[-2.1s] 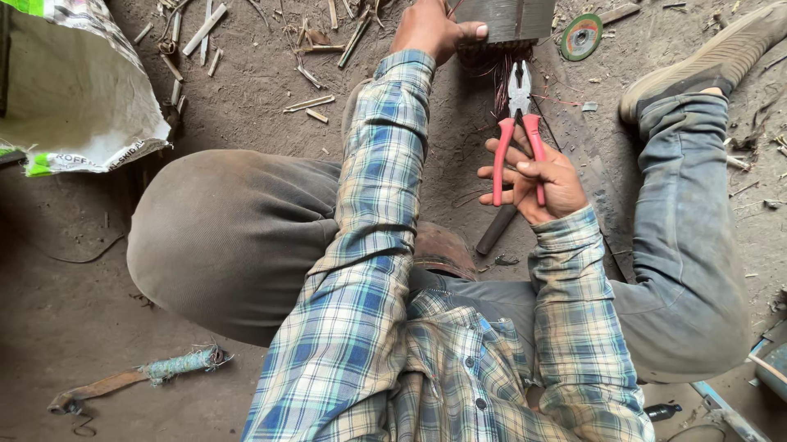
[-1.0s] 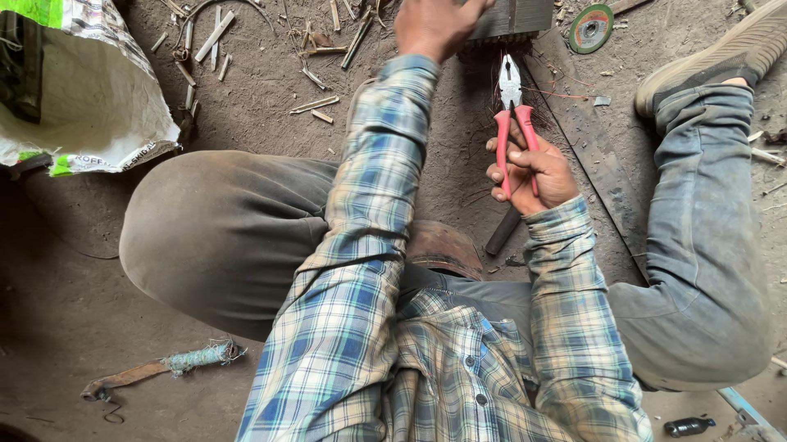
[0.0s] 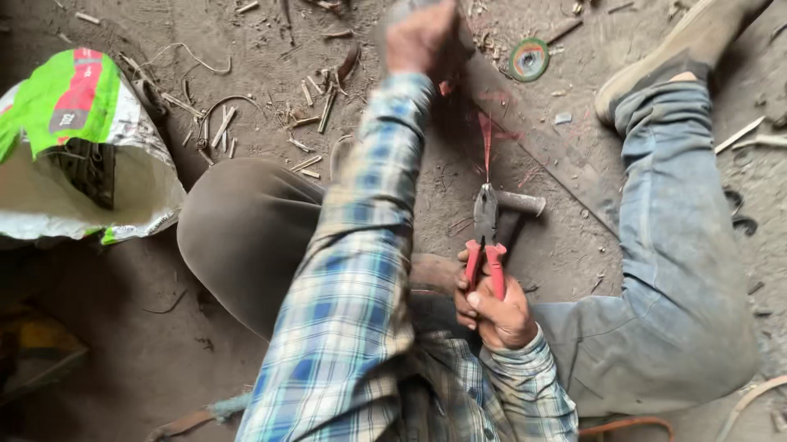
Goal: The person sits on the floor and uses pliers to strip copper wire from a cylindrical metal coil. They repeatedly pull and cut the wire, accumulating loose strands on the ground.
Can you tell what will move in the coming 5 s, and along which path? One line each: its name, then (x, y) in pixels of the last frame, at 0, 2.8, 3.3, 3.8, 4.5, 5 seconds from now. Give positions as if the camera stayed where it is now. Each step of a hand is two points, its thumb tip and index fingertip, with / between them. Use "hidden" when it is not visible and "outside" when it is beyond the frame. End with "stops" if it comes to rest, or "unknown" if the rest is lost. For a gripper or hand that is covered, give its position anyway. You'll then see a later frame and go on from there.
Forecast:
red-handled pliers: (486, 249) (448, 155) (447, 154) (448, 152) (461, 218) (464, 213)
cylindrical metal coil (motor stator): (428, 31) hidden hidden (440, 70) (434, 51) (407, 53)
bunch of copper wire strands: hidden hidden hidden (432, 97) (446, 125) (452, 107)
right hand: (475, 301)/(466, 254) (462, 194)/(437, 162) (461, 189)/(435, 164) (454, 190)/(432, 167) (456, 264)/(447, 225) (462, 263)/(450, 217)

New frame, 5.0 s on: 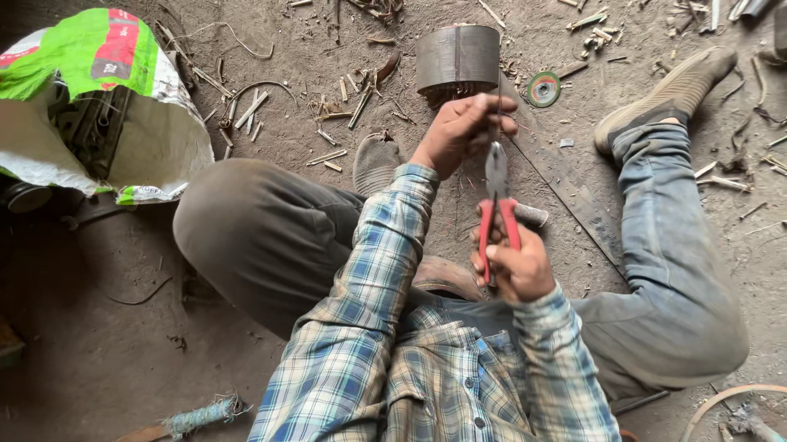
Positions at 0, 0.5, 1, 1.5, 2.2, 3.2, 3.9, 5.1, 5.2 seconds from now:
red-handled pliers: (497, 207) (473, 226) (473, 156) (472, 155) (472, 155) (467, 160) (467, 167) (472, 177) (476, 176)
cylindrical metal coil (motor stator): (457, 60) (457, 60) (462, 63) (462, 64) (462, 59) (482, 56) (486, 67) (476, 72) (472, 73)
bunch of copper wire strands: (498, 110) (478, 83) (462, 62) (458, 65) (461, 58) (507, 62) (514, 72) (466, 55) (457, 55)
left hand: (482, 98)/(502, 110) (399, 49)/(406, 56) (464, 86)/(438, 52) (460, 90)/(434, 57) (475, 62)/(461, 38) (504, 50)/(496, 46) (506, 63)/(499, 56) (476, 51)/(473, 45) (466, 52)/(460, 37)
right hand: (494, 252)/(481, 211) (475, 257)/(461, 227) (483, 183)/(460, 158) (483, 181)/(459, 156) (474, 177)/(462, 156) (464, 189)/(454, 168) (465, 199)/(461, 179) (475, 209)/(461, 178) (479, 211)/(465, 178)

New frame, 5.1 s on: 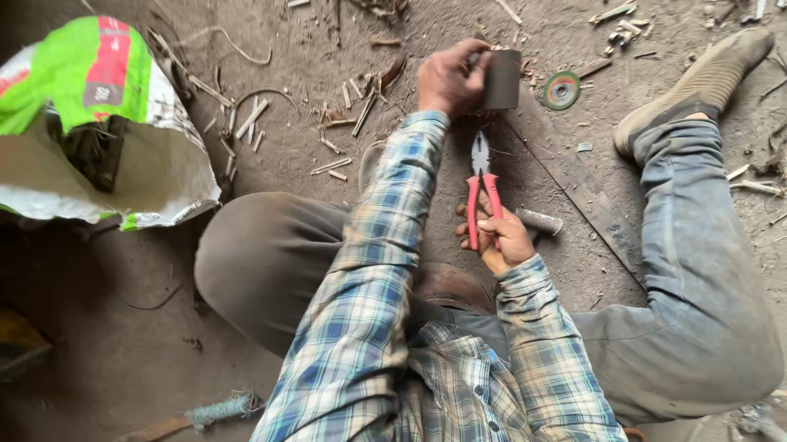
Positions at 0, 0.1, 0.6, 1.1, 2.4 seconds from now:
red-handled pliers: (482, 185) (487, 185) (497, 204) (526, 199) (573, 260)
cylindrical metal coil (motor stator): (487, 80) (484, 81) (493, 86) (496, 83) (571, 156)
left hand: (488, 53)/(485, 47) (476, 55)/(471, 38) (489, 60)/(480, 45) (489, 57)/(478, 38) (769, 19)/(677, 43)
right hand: (485, 222)/(470, 187) (489, 225)/(475, 187) (493, 245)/(485, 205) (514, 238)/(512, 201) (560, 169)/(562, 145)

